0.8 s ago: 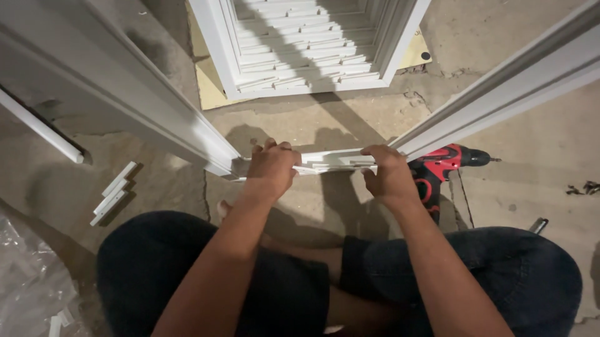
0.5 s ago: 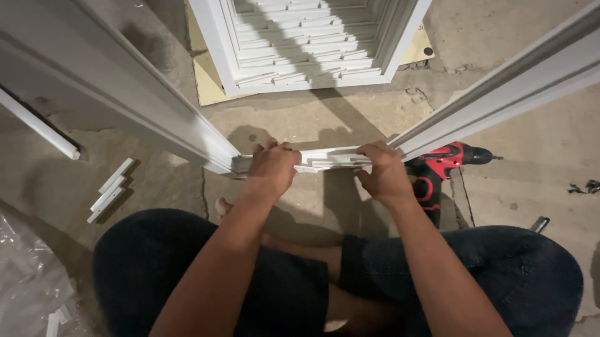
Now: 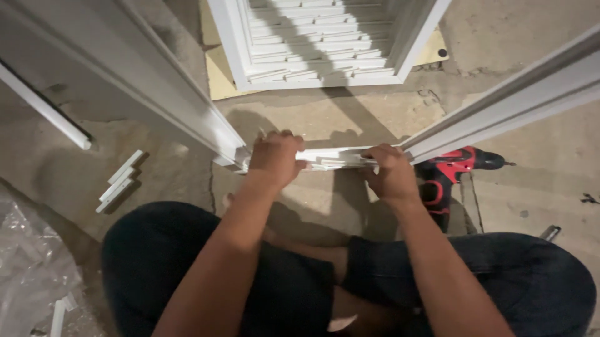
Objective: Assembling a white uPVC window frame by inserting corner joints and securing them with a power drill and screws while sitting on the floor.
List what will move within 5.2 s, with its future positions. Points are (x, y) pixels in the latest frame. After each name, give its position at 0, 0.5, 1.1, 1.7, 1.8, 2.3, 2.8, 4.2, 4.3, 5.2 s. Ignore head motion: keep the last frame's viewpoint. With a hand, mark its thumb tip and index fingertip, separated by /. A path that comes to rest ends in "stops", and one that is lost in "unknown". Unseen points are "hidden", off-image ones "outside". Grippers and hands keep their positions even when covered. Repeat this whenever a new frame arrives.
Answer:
left hand: (303, 165)/(298, 153) (277, 158)/(276, 152) (288, 159)/(280, 153) (309, 160)/(314, 160) (308, 163)/(313, 162) (313, 164)/(315, 166) (314, 165)/(315, 168) (291, 152)/(280, 147) (291, 152)/(281, 148) (293, 153)/(285, 154)
right hand: (363, 170)/(365, 156) (361, 172)/(361, 158) (365, 171)/(368, 156) (365, 172)/(370, 158) (365, 172)/(371, 158) (366, 171)/(371, 156) (367, 169)/(370, 155) (332, 188)/(331, 171) (333, 188)/(332, 172) (369, 176)/(376, 156)

